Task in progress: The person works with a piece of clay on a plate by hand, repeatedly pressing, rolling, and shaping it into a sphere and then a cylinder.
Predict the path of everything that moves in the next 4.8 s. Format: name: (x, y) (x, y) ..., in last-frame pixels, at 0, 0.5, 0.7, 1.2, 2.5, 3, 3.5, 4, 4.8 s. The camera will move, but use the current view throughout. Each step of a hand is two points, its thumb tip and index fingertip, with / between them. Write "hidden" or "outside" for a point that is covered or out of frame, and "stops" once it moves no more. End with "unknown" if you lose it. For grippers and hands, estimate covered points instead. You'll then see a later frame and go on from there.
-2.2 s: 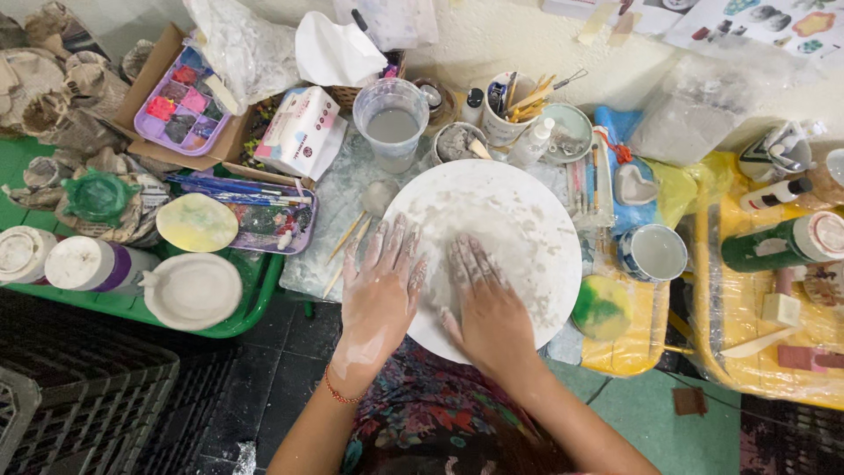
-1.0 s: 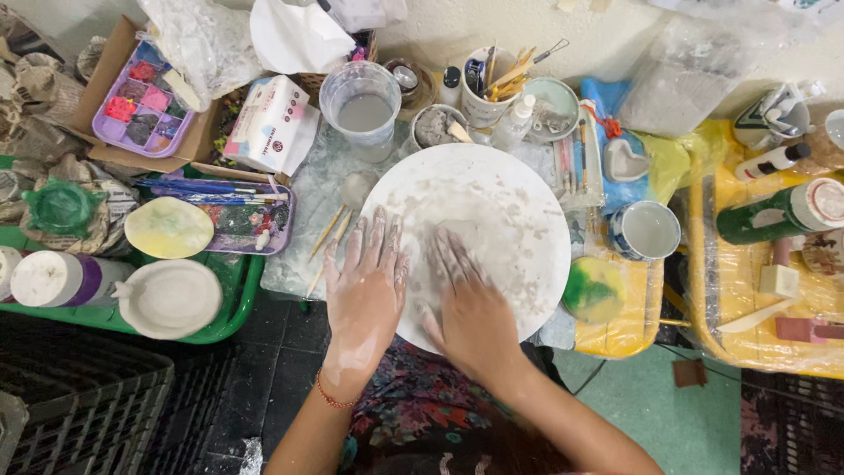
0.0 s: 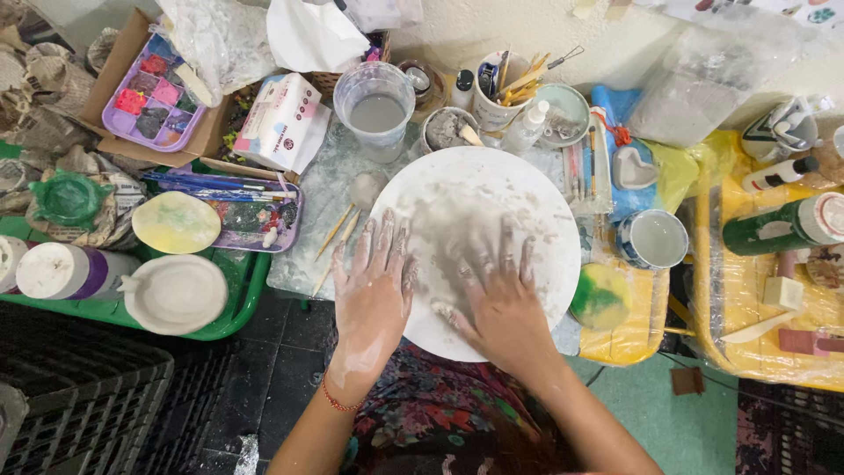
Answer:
flat gray clay disc: (456, 247) (458, 248) (458, 248) (463, 250) (461, 243) (474, 245) (475, 248) (473, 250) (467, 246)
left hand: (413, 273)/(402, 220) (414, 265)/(402, 224) (415, 266)/(403, 223) (419, 342)/(414, 311) (412, 266)/(406, 251) (449, 360)/(435, 329) (422, 331)/(396, 342) (417, 307)/(386, 333) (450, 318)/(450, 295)
right hand: (442, 311)/(456, 249) (457, 299)/(473, 231) (465, 290)/(489, 224) (460, 293)/(497, 228) (457, 304)/(487, 239) (459, 308)/(486, 246) (463, 296)/(494, 238) (465, 297)/(493, 239) (460, 306)/(483, 243)

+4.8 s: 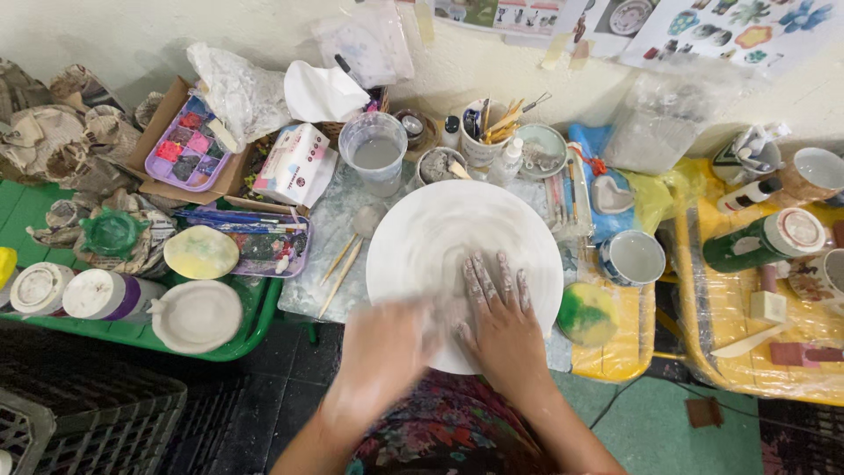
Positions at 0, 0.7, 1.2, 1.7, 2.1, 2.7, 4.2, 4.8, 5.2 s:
white round turntable plate: (464, 277) (462, 291) (452, 295) (464, 290) (461, 276) stops
left hand: (445, 335)/(446, 314) (440, 255)/(439, 222) (431, 303)/(426, 262) (431, 287)/(420, 245) (429, 286)/(415, 244) (419, 303)/(408, 251) (419, 262)/(417, 228) (419, 252)/(419, 219) (420, 260)/(421, 229)
right hand: (456, 325)/(473, 265) (458, 325)/(478, 270) (453, 329)/(481, 275) (444, 328)/(497, 271) (427, 340)/(476, 315) (448, 320)/(490, 261) (483, 293)/(503, 230) (476, 287)/(497, 228) (475, 279)/(497, 219)

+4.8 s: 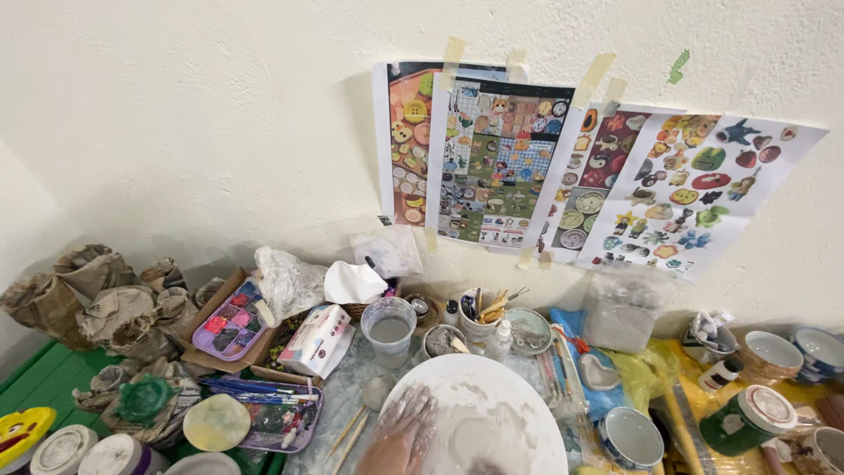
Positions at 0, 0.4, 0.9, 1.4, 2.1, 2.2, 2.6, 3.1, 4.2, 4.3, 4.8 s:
flat gray clay disc: (475, 441) (475, 441) (466, 442) (458, 443) (470, 439) stops
left hand: (426, 430)/(427, 396) (427, 438)/(428, 406) (410, 441)/(414, 398) (396, 430)/(406, 397) (414, 435)/(421, 398) (421, 442)/(428, 401) (424, 447)/(430, 403) (423, 449)/(426, 405) outside outside (469, 469)/outside
right hand: (481, 469)/(497, 407) (480, 460)/(496, 398) (434, 456)/(467, 406) outside/(429, 424) (494, 460)/(496, 398) (491, 467)/(501, 404) outside/(519, 459) outside/(525, 443) outside outside outside

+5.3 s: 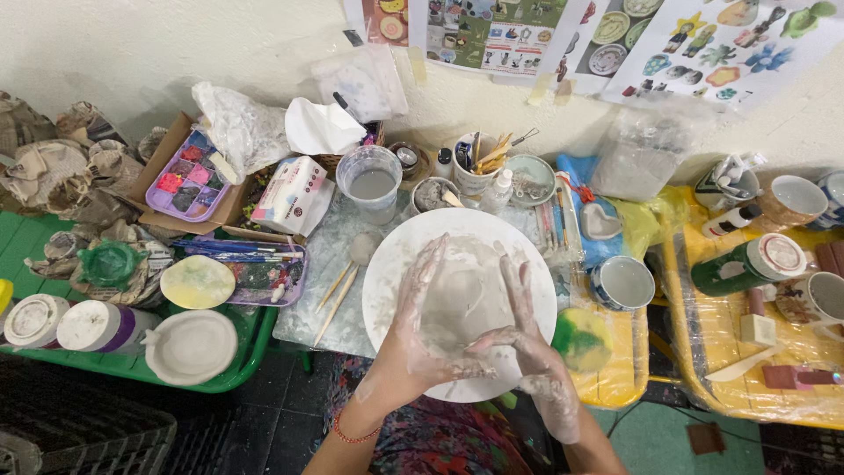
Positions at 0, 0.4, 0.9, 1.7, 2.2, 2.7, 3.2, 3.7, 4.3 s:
left hand: (488, 373)/(437, 250) (484, 384)/(449, 252) (477, 375)/(446, 251) (421, 323)/(394, 260) (421, 323)/(394, 262) (420, 321)/(392, 265) (494, 399)/(497, 365) (488, 398)/(494, 375) (481, 383)/(491, 374)
right hand: (543, 367)/(475, 348) (516, 389)/(472, 370) (524, 397)/(486, 376) (481, 342)/(484, 299) (467, 333)/(467, 282) (467, 334)/(473, 282) (468, 366)/(528, 264) (473, 381)/(536, 285) (500, 369)/(572, 368)

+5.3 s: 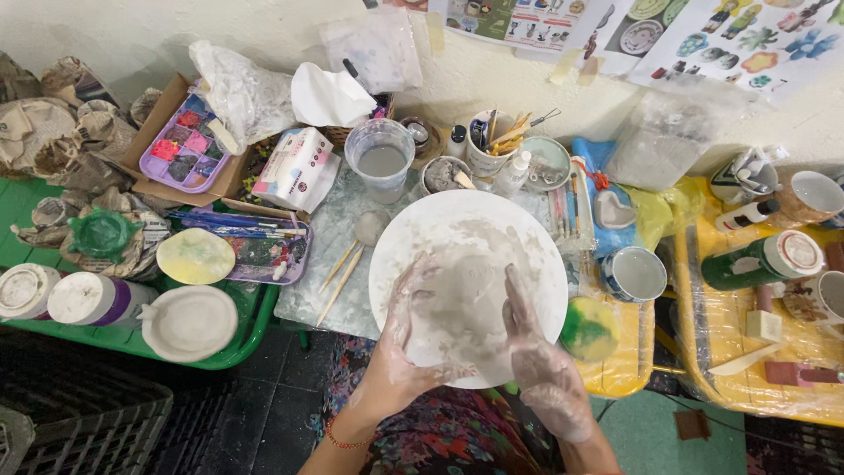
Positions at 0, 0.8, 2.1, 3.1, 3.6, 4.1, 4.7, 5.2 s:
left hand: (472, 375)/(425, 268) (437, 303)/(421, 256) (435, 309)/(421, 258) (433, 304)/(418, 257) (429, 298)/(416, 250) (433, 299)/(421, 255) (414, 294)/(412, 252) (395, 283)/(385, 245)
right hand: (527, 397)/(503, 354) (482, 322)/(483, 284) (467, 318)/(469, 269) (475, 333)/(485, 279) (472, 348)/(470, 297) (486, 335)/(515, 287) (473, 286)/(498, 240) (429, 277)/(462, 240)

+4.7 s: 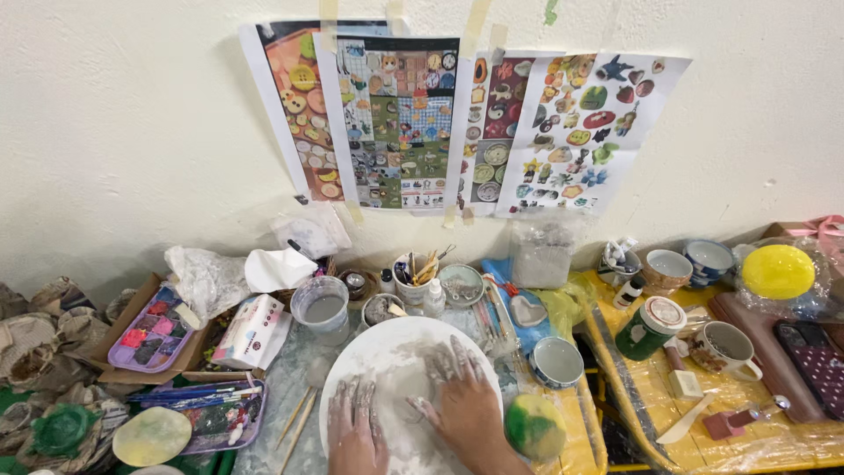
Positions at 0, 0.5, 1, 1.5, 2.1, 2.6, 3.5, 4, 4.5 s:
gray clay ball: (320, 368) (320, 368) (320, 368) (320, 368) (326, 365) (307, 377) (384, 435) (396, 424) (446, 405)
left hand: (374, 424)/(366, 383) (359, 418)/(345, 382) (337, 435)/(336, 402) (370, 447)/(357, 397) (332, 378)/(323, 347) (320, 389)/(289, 367) (361, 413)/(377, 425) (362, 395)/(384, 411) (361, 397)/(355, 374)
right hand: (419, 402)/(433, 356) (383, 403)/(407, 363) (378, 460)/(376, 411) (456, 452)/(453, 394) (475, 440)/(479, 388) (479, 448)/(478, 390) (361, 454)/(391, 412) (390, 427)/(399, 399) (470, 391)/(455, 371)

